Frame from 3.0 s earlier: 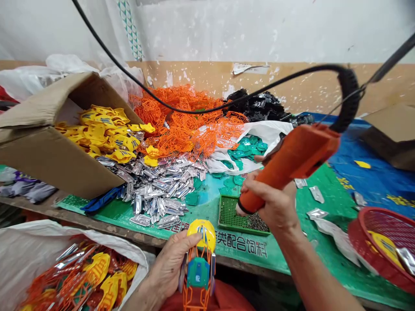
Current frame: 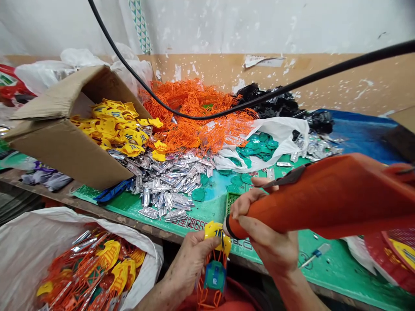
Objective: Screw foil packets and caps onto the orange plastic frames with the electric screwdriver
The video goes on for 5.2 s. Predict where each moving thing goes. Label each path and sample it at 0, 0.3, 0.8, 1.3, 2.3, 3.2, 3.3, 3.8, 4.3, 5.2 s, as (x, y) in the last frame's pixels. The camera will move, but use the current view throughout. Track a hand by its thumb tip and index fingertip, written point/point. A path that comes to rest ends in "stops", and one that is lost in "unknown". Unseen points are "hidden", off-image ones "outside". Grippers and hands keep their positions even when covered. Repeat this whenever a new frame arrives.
orange electric screwdriver: (321, 200) (327, 204) (301, 181) (289, 181) (331, 174) (321, 151) (314, 152) (386, 90) (386, 90) (300, 158)
orange toy frame with yellow and green caps: (214, 270) (214, 271) (210, 258) (210, 257) (214, 257) (206, 241) (205, 242) (203, 243) (206, 250) (212, 259)
left hand: (226, 237)/(230, 245) (225, 238)/(228, 244) (214, 231)/(218, 231) (214, 229)/(218, 230) (216, 226)/(218, 228) (204, 213)/(208, 208) (203, 214)/(207, 209) (201, 216)/(205, 211) (211, 222)/(212, 221) (217, 229)/(219, 232)
right hand: (239, 214)/(246, 196) (245, 216)/(261, 182) (252, 192)/(257, 181) (244, 192)/(250, 189) (264, 190)/(278, 165) (253, 185)/(263, 180) (247, 185)/(259, 183) (239, 187)/(244, 181) unknown

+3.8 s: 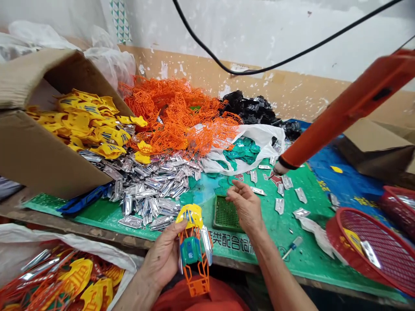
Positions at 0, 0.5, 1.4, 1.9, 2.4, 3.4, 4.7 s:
orange electric screwdriver: (344, 111) (344, 111) (285, 165) (281, 171) (279, 171) (328, 174) (316, 209)
orange toy frame with yellow and green caps: (193, 250) (197, 257) (203, 266) (207, 266) (206, 267) (212, 267) (211, 263)
left hand: (191, 222)/(194, 216) (201, 228)/(202, 226) (208, 234)/(209, 236) (211, 235)/(213, 237) (210, 235)/(213, 236) (216, 235)/(215, 236) (215, 232)/(213, 232)

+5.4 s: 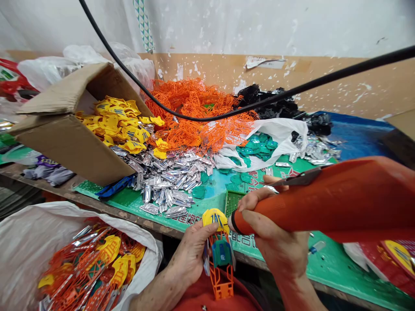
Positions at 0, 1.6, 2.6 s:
orange electric screwdriver: (327, 203) hidden (320, 175)
orange toy frame with yellow and green caps: (219, 252) (218, 262) (220, 256)
left hand: (223, 224)/(221, 225) (227, 232)/(227, 235) (218, 222)/(222, 229)

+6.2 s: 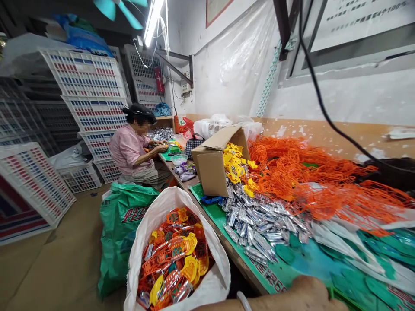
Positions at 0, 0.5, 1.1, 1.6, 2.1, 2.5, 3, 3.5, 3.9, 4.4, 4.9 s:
green screw tray: (344, 302) outside outside outside outside outside outside outside outside outside outside

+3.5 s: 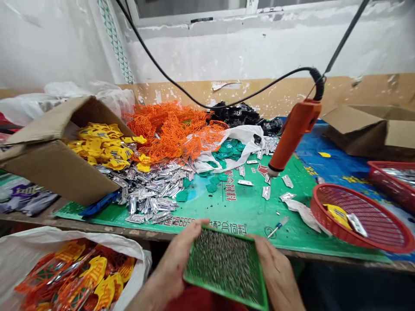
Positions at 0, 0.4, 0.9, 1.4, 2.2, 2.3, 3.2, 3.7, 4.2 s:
green screw tray: (226, 264) (223, 252) (221, 256) (220, 225) (238, 264) (229, 234) (229, 264) (224, 269) (223, 231)
left hand: (203, 215)/(209, 211) (199, 210)/(204, 206) (200, 211)/(206, 207) (203, 210)/(208, 208) (209, 212)/(215, 213) (209, 210)/(214, 210) (197, 212)/(208, 215) (192, 208)/(207, 211) (193, 207)/(206, 208)
right hand: (252, 223)/(241, 229) (248, 218)/(238, 227) (248, 216)/(239, 226) (254, 219)/(242, 224) (256, 222)/(249, 229) (257, 220)/(248, 226) (251, 226)/(250, 241) (250, 223)/(249, 238) (252, 221)/(252, 236)

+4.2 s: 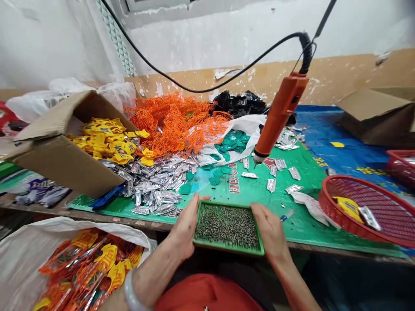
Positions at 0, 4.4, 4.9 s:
green screw tray: (228, 227) (222, 205) (238, 223)
right hand: (258, 218)/(257, 234) (249, 190)/(250, 206) (257, 197)/(257, 211)

